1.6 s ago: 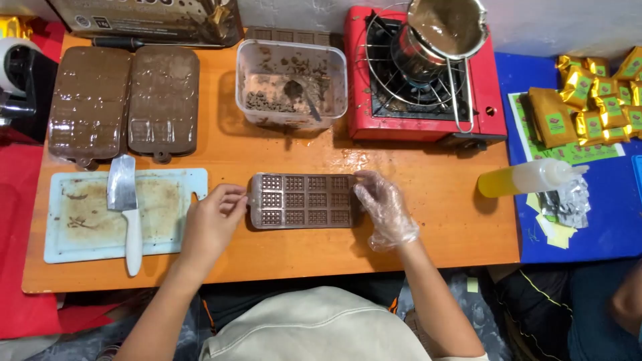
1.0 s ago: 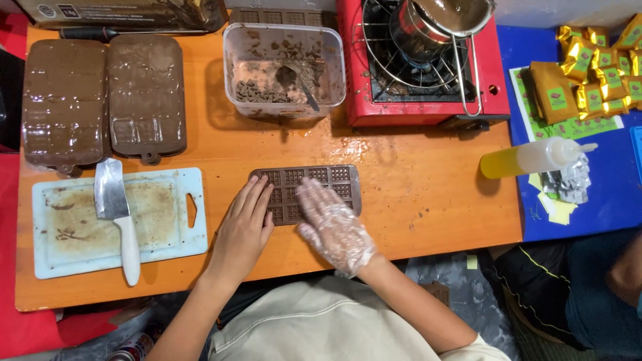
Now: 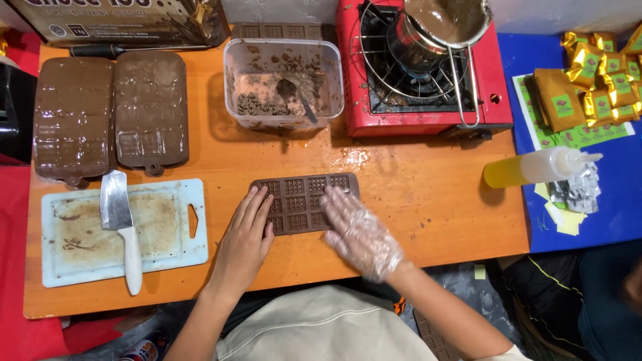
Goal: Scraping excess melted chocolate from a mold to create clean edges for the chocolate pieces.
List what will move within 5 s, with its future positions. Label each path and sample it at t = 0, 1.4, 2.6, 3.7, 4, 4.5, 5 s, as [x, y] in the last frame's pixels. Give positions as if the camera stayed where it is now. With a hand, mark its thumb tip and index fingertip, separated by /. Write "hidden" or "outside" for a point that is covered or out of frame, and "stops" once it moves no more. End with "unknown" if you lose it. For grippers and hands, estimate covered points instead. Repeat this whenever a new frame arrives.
brown silicone waffle-pattern chocolate mold: [303, 204] [302, 199] [303, 201] [301, 200] [283, 189] [281, 194] [278, 193]
white-handled cleaver knife: [123, 228] [123, 228] [122, 233] [380, 201] [405, 210] [383, 179] [377, 176]
left hand: [269, 225]/[272, 197] [257, 217]/[266, 189] [136, 249]/[116, 249] [312, 229]/[313, 209] [289, 220]/[285, 199] [317, 204]/[312, 172] [316, 205]/[315, 169]
right hand: [323, 236]/[321, 200] [307, 229]/[296, 205] [340, 210]/[337, 202] [378, 207]/[380, 177] [405, 193]/[401, 192] [363, 170]/[377, 172] [351, 173]/[366, 172]

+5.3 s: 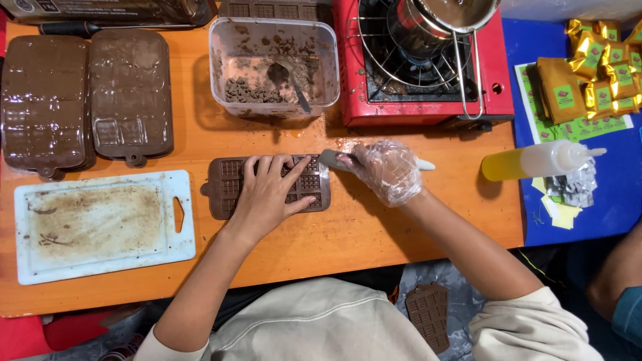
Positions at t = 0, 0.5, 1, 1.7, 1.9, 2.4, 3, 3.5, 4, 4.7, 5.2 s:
white-handled cleaver knife: [373, 163] [376, 174] [375, 180] [375, 188] [376, 187] [376, 187] [374, 199] [377, 189] [374, 184] [375, 181] [375, 190]
right hand: [347, 157]/[364, 161] [353, 170]/[367, 170] [350, 171]/[365, 178] [348, 183]/[364, 189] [351, 182]/[365, 186] [349, 183]/[364, 186] [345, 202]/[363, 202] [353, 188]/[366, 191] [346, 185]/[364, 186] [349, 179]/[365, 180] [349, 187]/[367, 191]

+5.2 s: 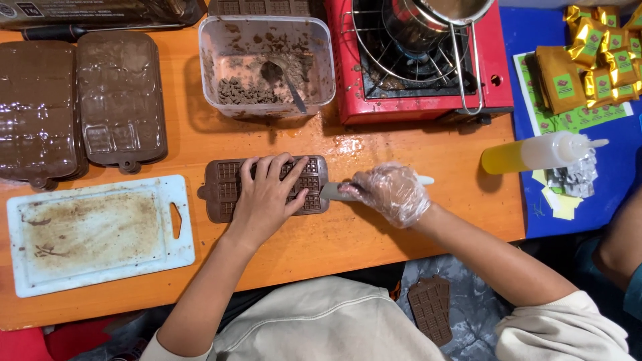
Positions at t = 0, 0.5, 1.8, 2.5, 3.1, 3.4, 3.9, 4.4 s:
brown silicone waffle-pattern chocolate mold: [267, 189] [267, 189] [267, 189] [269, 188] [269, 188] [269, 189] [269, 188] [275, 174]
white-handled cleaver knife: [374, 189] [375, 194] [374, 163] [376, 179] [376, 185] [377, 197] [385, 199] [404, 191]
left hand: [302, 189]/[306, 161] [302, 190]/[306, 161] [303, 190]/[305, 162] [303, 191]/[306, 161] [303, 190]/[305, 162] [303, 191]/[306, 163] [321, 200]/[308, 171] [311, 227]/[317, 203]
right hand: [348, 186]/[366, 189] [346, 194]/[363, 196] [346, 159]/[362, 158] [351, 171]/[364, 177] [349, 184]/[359, 185] [352, 194]/[363, 195] [362, 196]/[372, 197] [390, 177]/[394, 185]

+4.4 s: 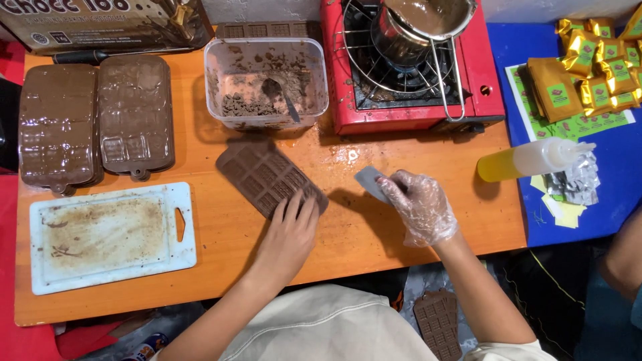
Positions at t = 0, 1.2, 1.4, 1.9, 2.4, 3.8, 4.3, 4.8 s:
brown silicone waffle-pattern chocolate mold: [272, 182] [276, 205] stops
white-handled cleaver knife: [396, 198] [352, 155] [357, 157] [357, 155] [357, 153] [355, 175] stops
left hand: [307, 233]/[312, 209] [292, 199]/[291, 158] stops
right hand: [382, 184]/[387, 192] [340, 164]/[322, 146] [339, 165]/[327, 152] [352, 163]/[318, 152] [347, 159]/[322, 150] [347, 177]/[328, 172] stops

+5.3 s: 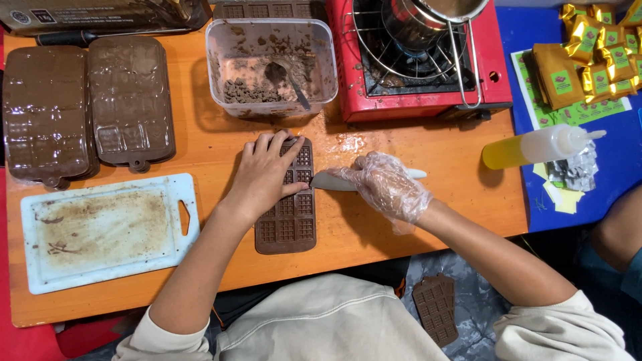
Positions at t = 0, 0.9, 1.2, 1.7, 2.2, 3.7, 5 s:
white-handled cleaver knife: [366, 179] [366, 199] [367, 204] [367, 217] [367, 225] stops
right hand: [359, 186]/[341, 180] [358, 200]/[337, 195] [361, 204]/[332, 194] [357, 214]/[335, 199] [361, 222]/[334, 211] [358, 229]/[332, 218] [357, 223]/[335, 210]

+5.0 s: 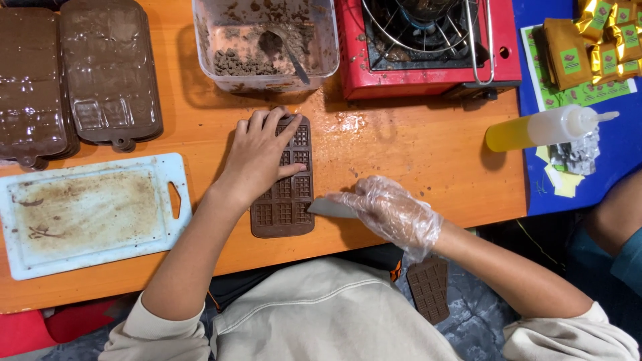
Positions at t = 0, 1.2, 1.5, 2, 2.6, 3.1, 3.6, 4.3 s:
brown silicone waffle-pattern chocolate mold: [283, 175] [275, 177] [276, 177] [277, 178] [276, 177] [276, 177] [273, 181] [272, 187]
white-handled cleaver knife: [365, 209] [303, 137] [303, 143] [300, 147] [301, 169] [304, 182] [305, 201] [307, 210]
left hand: [299, 167]/[298, 121] [326, 240]/[311, 195] [329, 240]/[313, 195] [329, 242]/[313, 195] [331, 242]/[311, 196] [325, 243]/[314, 208] [313, 272]/[314, 243] [298, 286]/[300, 258]
right hand: [357, 207]/[334, 193] [289, 131]/[261, 114] [292, 140]/[257, 125] [282, 141]/[254, 131] [281, 167]/[257, 157] [286, 176]/[256, 164] [291, 199]/[262, 189] [293, 210]/[264, 199]

